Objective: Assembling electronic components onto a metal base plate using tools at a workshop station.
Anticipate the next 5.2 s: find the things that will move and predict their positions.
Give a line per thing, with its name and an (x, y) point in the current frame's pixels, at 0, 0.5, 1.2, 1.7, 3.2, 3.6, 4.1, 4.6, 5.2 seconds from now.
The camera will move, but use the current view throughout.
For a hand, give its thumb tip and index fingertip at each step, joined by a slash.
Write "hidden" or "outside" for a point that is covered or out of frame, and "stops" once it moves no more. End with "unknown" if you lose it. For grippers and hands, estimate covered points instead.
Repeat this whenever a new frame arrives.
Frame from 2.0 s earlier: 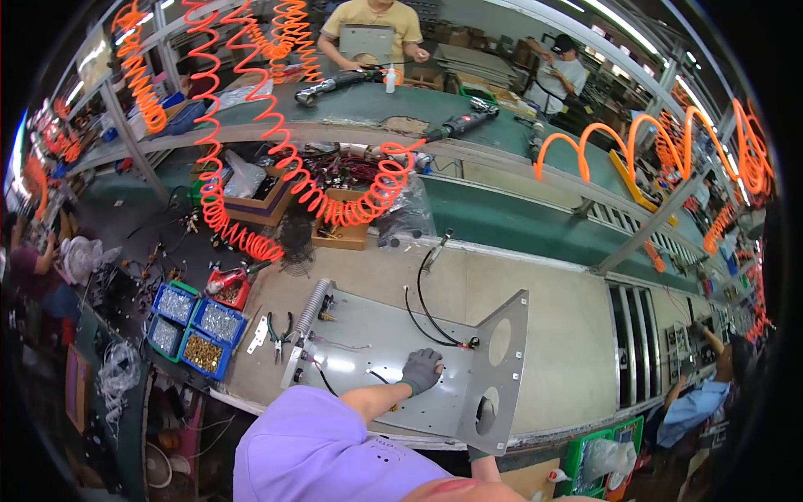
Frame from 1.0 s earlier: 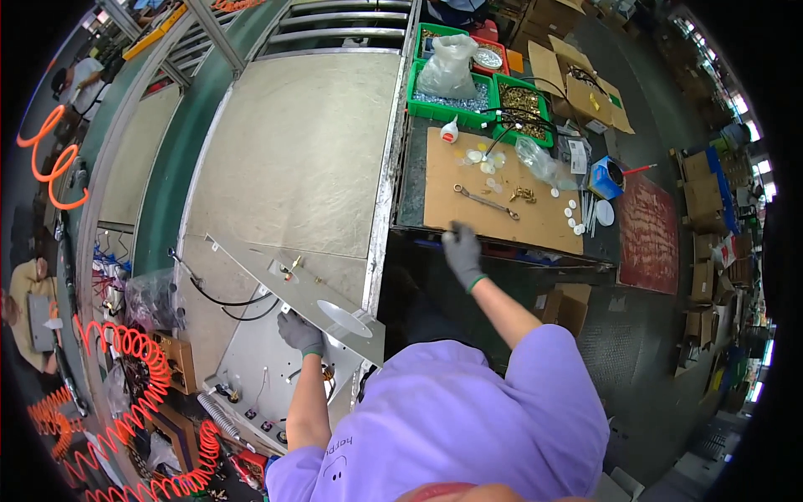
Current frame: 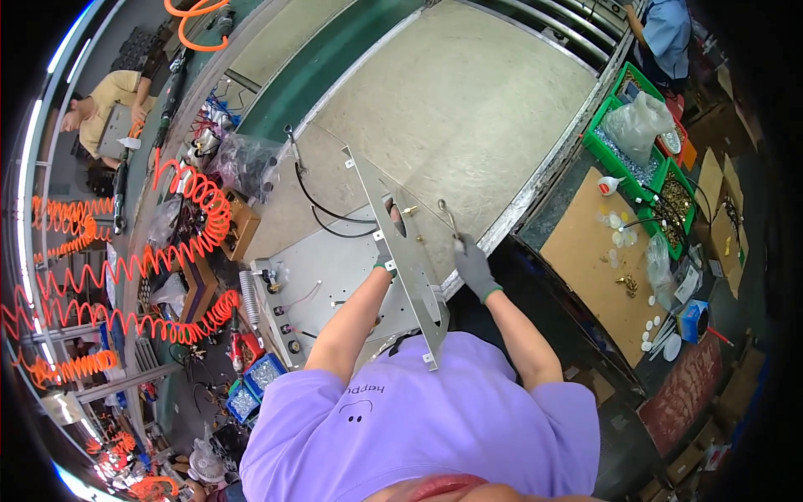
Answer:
bent gray metal base plate: (354, 282) (360, 274) (383, 282) (367, 281) (388, 264) (388, 246) (382, 255) stops
silver ring wrench: (452, 225) (428, 231) (434, 230) (438, 229) hidden hidden hidden hidden hidden
left hand: (398, 223)/(393, 217) (408, 226)/(405, 219) (407, 215)/(406, 210) (410, 221)/(406, 212) (303, 340)/(295, 342) (325, 351)/(320, 352) (320, 331)/(301, 328) (318, 332)/(303, 333) (319, 331)/(311, 332)
right hand: (458, 243)/(459, 236) (434, 243)/(436, 235) (445, 246)/(439, 227) (443, 241)/(444, 230) (432, 215)/(423, 199) (237, 228)/(230, 218) (243, 206)/(240, 202) (235, 210)/(233, 206) (264, 189)/(260, 187)

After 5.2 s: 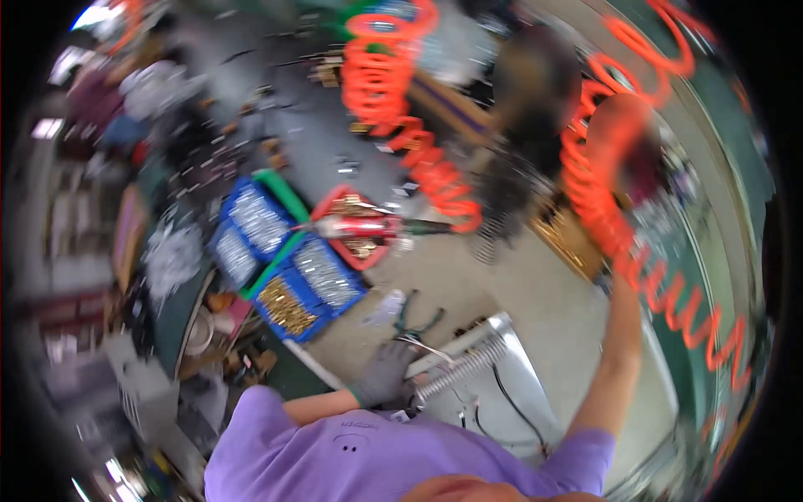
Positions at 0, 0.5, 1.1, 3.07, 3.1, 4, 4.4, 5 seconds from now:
small brass fitting: hidden hidden (506, 406) (467, 343) (468, 345) (474, 352) stops
long black hose: (516, 408) (516, 408) (516, 408) (516, 408) (516, 408) (492, 428) stops
left hand: (422, 378)/(416, 349) (415, 374)/(416, 348) (415, 353)/(412, 328) (418, 356)/(414, 334) (418, 357)/(414, 335) (437, 349)/(446, 327) (452, 343)/(465, 317) (451, 344)/(461, 318)
right hand: (609, 270)/(611, 254) (579, 264)/(586, 251) (499, 389)/(504, 376) (465, 335)/(460, 333) (466, 336)/(459, 335) (472, 369)/(475, 360) (467, 365)/(465, 359) (466, 360)/(468, 355)

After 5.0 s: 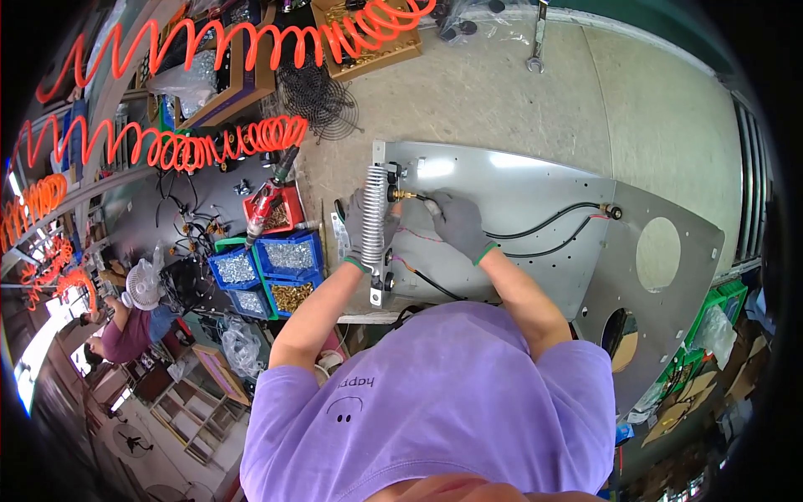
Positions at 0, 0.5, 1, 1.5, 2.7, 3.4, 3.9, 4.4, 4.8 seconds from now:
long black hose: (509, 236) (507, 218) (509, 213) (506, 213) (516, 230) (525, 245) (533, 241) (535, 236) (539, 239)
left hand: (399, 208)/(379, 184) (397, 214)/(382, 197) (393, 213)/(381, 186) (399, 210)/(386, 189) (399, 213)/(375, 187) (460, 202)/(468, 196) (456, 194)/(463, 192) stops
right hand: (430, 205)/(432, 200) (427, 208)/(429, 203) (422, 205)/(426, 200) (417, 200)/(423, 200) (425, 191)/(428, 191) (423, 184)/(429, 181) (415, 184)/(417, 172) stops

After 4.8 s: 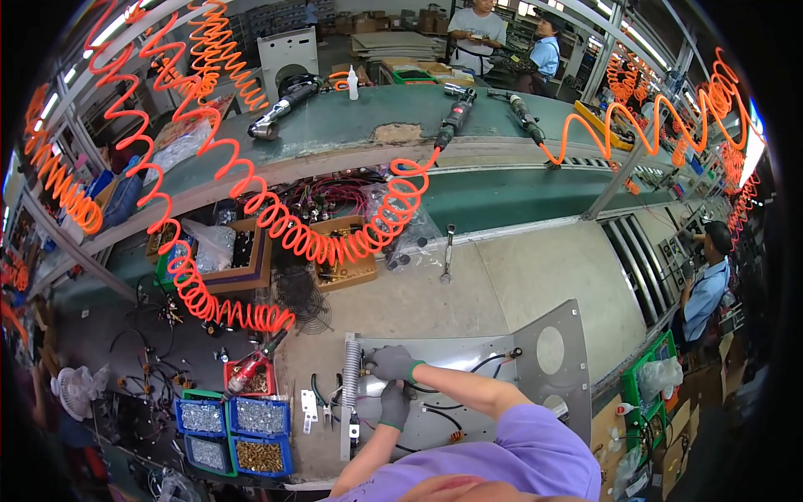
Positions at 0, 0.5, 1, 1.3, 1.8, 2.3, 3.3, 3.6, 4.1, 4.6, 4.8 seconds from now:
long black hose: (464, 374) (462, 374) (466, 373) (467, 372) (464, 376) (458, 380) (437, 402) (443, 404) (450, 386) stops
left hand: (401, 379)/(406, 379) (400, 381)/(405, 381) (399, 377)/(405, 378) (400, 377)/(406, 378) (399, 381)/(403, 380) (400, 384)/(403, 380) (388, 379)/(395, 374) (383, 383)/(391, 378) (408, 414)/(409, 407) (311, 400)/(304, 402) (319, 387)/(309, 390)
right hand: (373, 370)/(369, 363) (373, 374)/(369, 368) (370, 374)/(369, 370) (370, 373)/(369, 368) (369, 375)/(369, 371) (374, 375)/(373, 370) (348, 273)/(352, 273) (366, 283)/(363, 276) (404, 360)/(399, 357) (400, 377)/(395, 369) (404, 372)/(401, 366)

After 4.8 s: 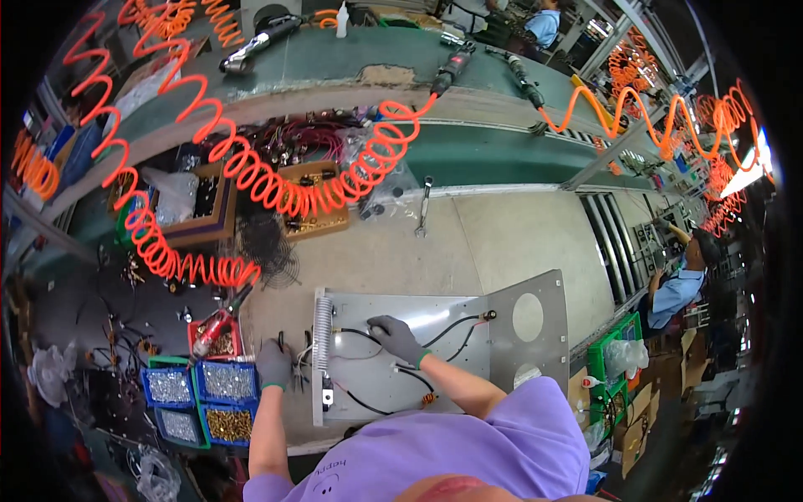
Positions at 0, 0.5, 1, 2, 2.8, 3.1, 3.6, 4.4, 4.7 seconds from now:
green-handled pliers: (296, 358) (243, 342) (409, 335) (435, 274) (349, 293) (337, 306) (348, 302) (344, 308) (346, 299)
long black hose: (424, 345) (424, 345) (424, 345) (407, 353) (411, 353) (416, 352) (417, 351) (426, 347) (418, 350)
left hand: (286, 344)/(275, 346) (228, 335)/(222, 330) (375, 331)/(374, 322) (347, 339)/(345, 334) (346, 332)/(348, 322) (342, 336)/(346, 326) (346, 334)/(348, 328) (357, 331)/(356, 324) (349, 335)/(350, 326)
right hand: (375, 328)/(372, 322) (364, 326)/(371, 287) (399, 354)/(399, 315) (421, 268)/(428, 247) (348, 261)/(348, 264) (337, 279)/(340, 276) (342, 291)/(345, 289) (338, 306)/(347, 288) (343, 284)/(347, 274)

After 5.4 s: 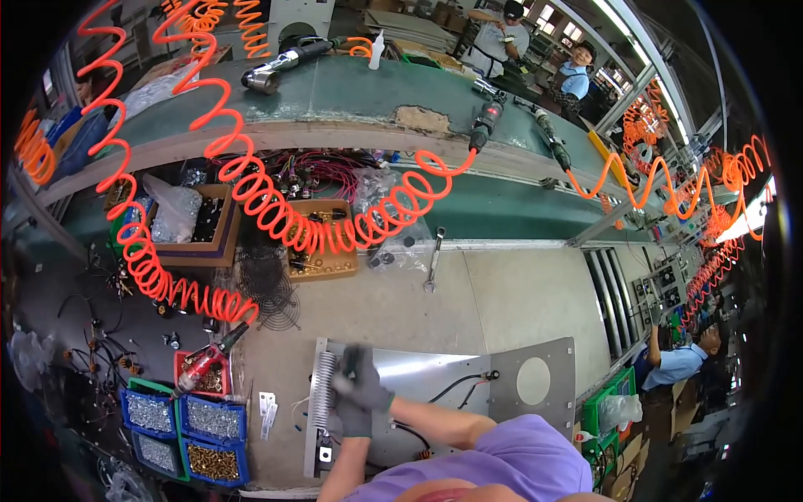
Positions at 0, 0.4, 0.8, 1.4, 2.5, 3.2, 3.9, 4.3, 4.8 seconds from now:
green-handled pliers: (349, 370) (352, 363) (350, 359) (348, 371) (350, 347) (351, 359) (494, 262) (496, 247) (365, 295)
long black hose: (427, 403) (429, 400) (427, 400) (422, 404) (411, 406) (426, 402) (407, 407) stops
right hand: (336, 368)/(348, 347) (338, 368)/(351, 347) (340, 356)/(351, 343) (336, 369)/(351, 348) (339, 342)/(349, 327) (337, 361)/(352, 342) (510, 252)/(505, 256) (523, 224)/(514, 226) (397, 292)/(395, 297)

